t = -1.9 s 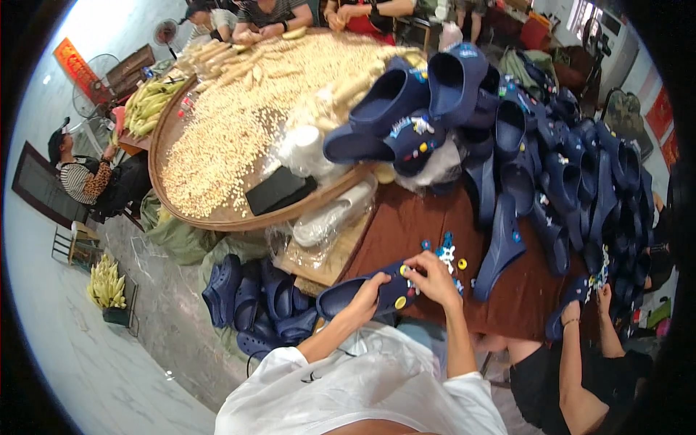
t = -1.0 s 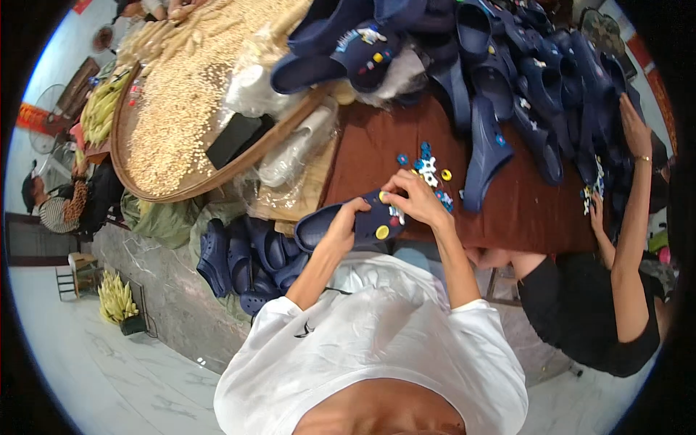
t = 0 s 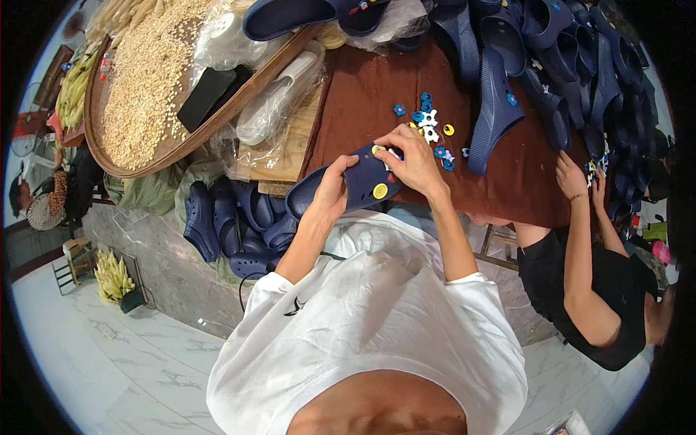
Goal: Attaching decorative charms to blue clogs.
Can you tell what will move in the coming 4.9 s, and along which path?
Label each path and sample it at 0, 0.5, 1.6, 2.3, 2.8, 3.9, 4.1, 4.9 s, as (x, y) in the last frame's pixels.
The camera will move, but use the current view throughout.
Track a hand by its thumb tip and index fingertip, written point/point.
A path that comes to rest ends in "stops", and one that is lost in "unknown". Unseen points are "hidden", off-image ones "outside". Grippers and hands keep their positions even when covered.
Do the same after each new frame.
blue flower charm: (399, 110) (399, 110) (366, 159) (365, 163) (367, 163) (366, 161) stops
left hand: (356, 156)/(374, 158) (353, 156)/(366, 157) (356, 155)/(365, 158) (369, 170)/(367, 168) (369, 167)/(370, 164) (368, 169)/(368, 165) (368, 168)/(368, 166) (341, 161)/(358, 161)
right hand: (380, 155)/(382, 144) (388, 149)/(391, 145) (375, 168)/(378, 160) (380, 173)/(380, 163) (383, 171)/(382, 153) (388, 165)/(388, 148) (386, 165)/(386, 150) (408, 134)/(413, 121)

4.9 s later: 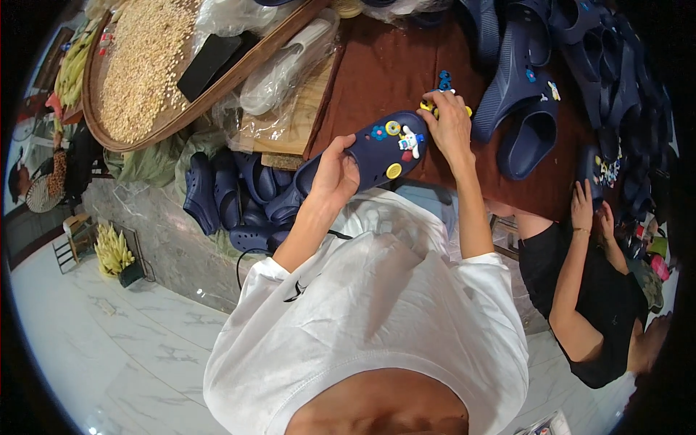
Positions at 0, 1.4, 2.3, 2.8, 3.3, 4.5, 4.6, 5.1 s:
navy clog with many charms: (368, 156) (364, 142) (365, 142) (364, 144) (369, 144) stops
blue flower charm: (378, 133) (356, 123) (357, 121) (357, 123) (366, 125) (372, 124) (373, 124) (378, 133)
small pink and blue charm: hidden hidden hidden hidden (431, 104) (364, 131) (364, 132) (365, 137)
left hand: (351, 135)/(369, 136) (334, 137)/(348, 133) (334, 136)/(351, 132) (334, 137)/(352, 131) (344, 137)/(364, 133) (365, 135)/(369, 134) (364, 137)/(369, 135) (366, 140)/(372, 140)
right hand: (423, 111)/(429, 98) (442, 105)/(446, 85) (430, 120)/(442, 113) (430, 121)/(436, 108) (429, 111)/(437, 103) (379, 143)/(378, 132) (380, 144)/(378, 133) (386, 153)/(382, 142)

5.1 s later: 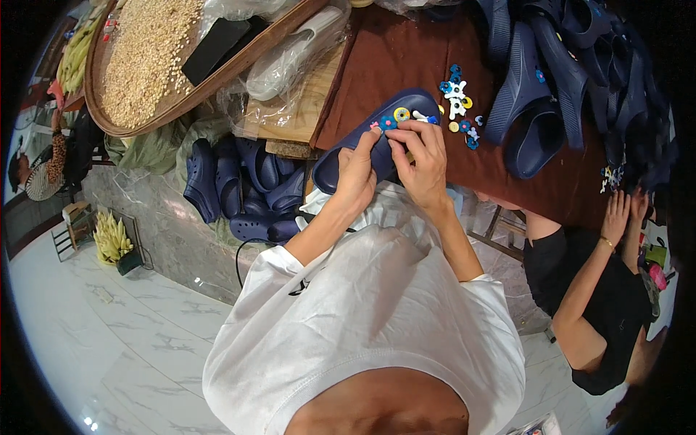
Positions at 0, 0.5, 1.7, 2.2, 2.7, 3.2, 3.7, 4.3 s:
blue flower charm: (388, 123) hidden hidden (401, 115) (402, 118) (402, 122) (403, 125) (388, 111)
left hand: (376, 129)/(382, 130) (365, 128)/(381, 128) (370, 132)/(378, 132) (371, 120)/(382, 126) (376, 116)/(382, 138) (377, 116)/(380, 137) (386, 124)/(387, 134) (376, 109)/(381, 114)
right hand: (396, 143)/(393, 132) (392, 130)/(385, 116) (393, 134)/(399, 132) (387, 142)/(390, 138) (397, 126)/(400, 119) (398, 143)/(397, 139) (394, 158)/(394, 156) (416, 163)/(416, 158)

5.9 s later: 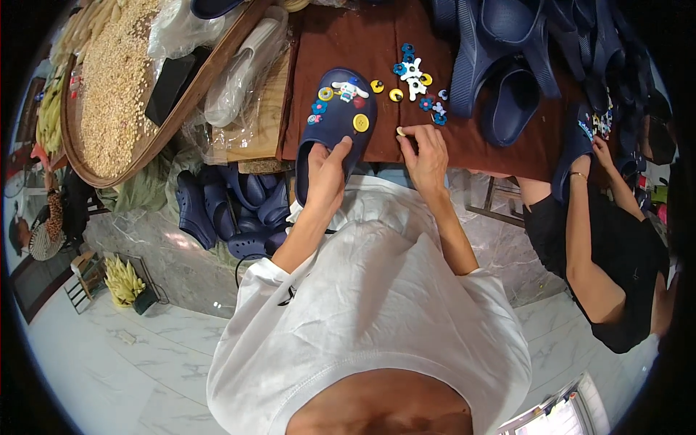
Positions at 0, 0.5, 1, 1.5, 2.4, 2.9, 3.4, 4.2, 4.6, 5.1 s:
blue flower charm: (319, 107) (319, 107) (320, 107) (319, 107) (322, 106) (323, 106) (324, 107) (322, 105) (320, 105) (299, 100)
small pink and blue charm: (314, 119) (314, 119) (316, 118) (315, 118) (317, 117) (319, 117) (320, 119) (318, 117) (317, 116) (295, 112)
round yellow charm: (426, 79) (426, 79) (426, 79) (404, 100) (361, 143) (358, 140) (357, 143) (357, 137) (357, 134) (336, 120)
left hand: (347, 138)/(344, 121) (350, 139)/(345, 122) (351, 139)/(346, 123) (351, 139)/(346, 123) (348, 138)/(350, 131) (358, 149)/(353, 138) (357, 151)/(353, 142) (350, 145)/(353, 135) (346, 143)/(349, 134) (325, 133)/(325, 127)
right hand: (402, 139)/(406, 131) (425, 122)/(433, 102) (409, 105)/(416, 84) (416, 95)/(424, 73) (368, 141)/(363, 131) (366, 136)/(363, 131) (366, 139)/(362, 135) (366, 143)/(363, 128) (364, 144)/(364, 127) (365, 153)/(380, 130)

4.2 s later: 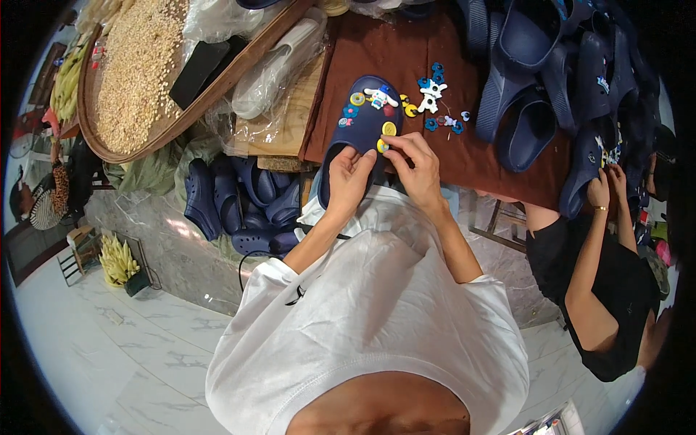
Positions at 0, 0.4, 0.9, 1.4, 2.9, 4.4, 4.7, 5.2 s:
navy clog with many charms: (360, 133) (359, 134) (360, 128) (429, 49) outside stops
navy clog: hidden hidden hidden hidden (288, 203) (298, 201) (299, 203) (267, 217)
blue flower charm: (350, 111) (349, 110) (330, 102) hidden hidden hidden hidden hidden
small pink and blue charm: (345, 122) (344, 121) (325, 114) hidden hidden hidden hidden hidden
round yellow charm: (382, 146) (382, 143) (364, 127) (442, 39) hidden hidden hidden hidden
left hand: (373, 154)/(376, 144) (370, 150)/(373, 143) (351, 138)/(352, 132) (404, 108)/(400, 79) (288, 209)/(289, 210) (288, 207)/(282, 212) (289, 209)/(282, 210) (238, 231)/(235, 230)
right hand: (388, 154)/(388, 138) (387, 154)/(388, 137) (386, 163)/(403, 142) (410, 120)/(424, 110) (384, 150)/(377, 144) (398, 161)/(393, 155) (393, 162)/(389, 156) (403, 152)/(398, 144)

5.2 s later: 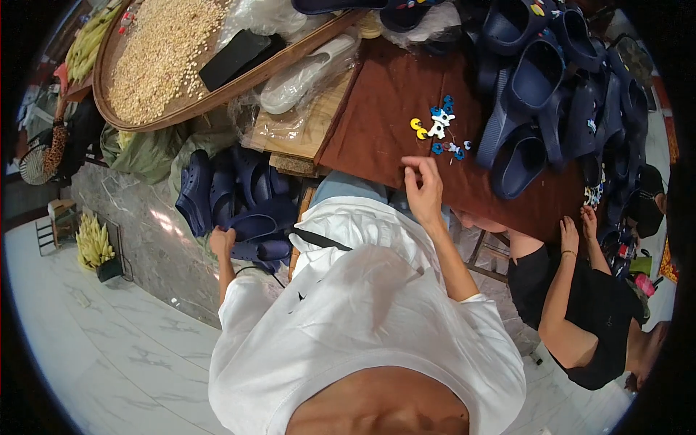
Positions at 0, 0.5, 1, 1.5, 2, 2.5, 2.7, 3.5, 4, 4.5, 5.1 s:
navy clog: (259, 222) (239, 199) (360, 153) (376, 143) (373, 144) (365, 158) (360, 161) (352, 171) (353, 171) (357, 174) (367, 173)
white cartoon bunny charm: hidden (445, 117) (444, 120) (442, 121) (410, 110) (406, 137) (408, 144) (407, 171) (405, 175) (397, 159) (400, 154)
left hand: (228, 231)/(225, 230) (194, 220)/(202, 218) (315, 202)/(317, 192) (350, 189)/(349, 171) (384, 130)/(391, 121) (376, 159)/(387, 144) (379, 171)/(382, 157) (374, 202)/(382, 178) (368, 207)/(379, 179) (367, 186)/(376, 169) (371, 174)/(380, 160)
right hand: (410, 170)/(406, 163) (418, 138)/(419, 123) (443, 142)/(448, 129) (445, 128)/(453, 122) (421, 122)/(422, 114) (421, 144)/(418, 136) (418, 149)/(420, 141) (415, 177)/(418, 164) (410, 177)/(411, 148) (406, 164)/(408, 147) (422, 151)/(422, 139)

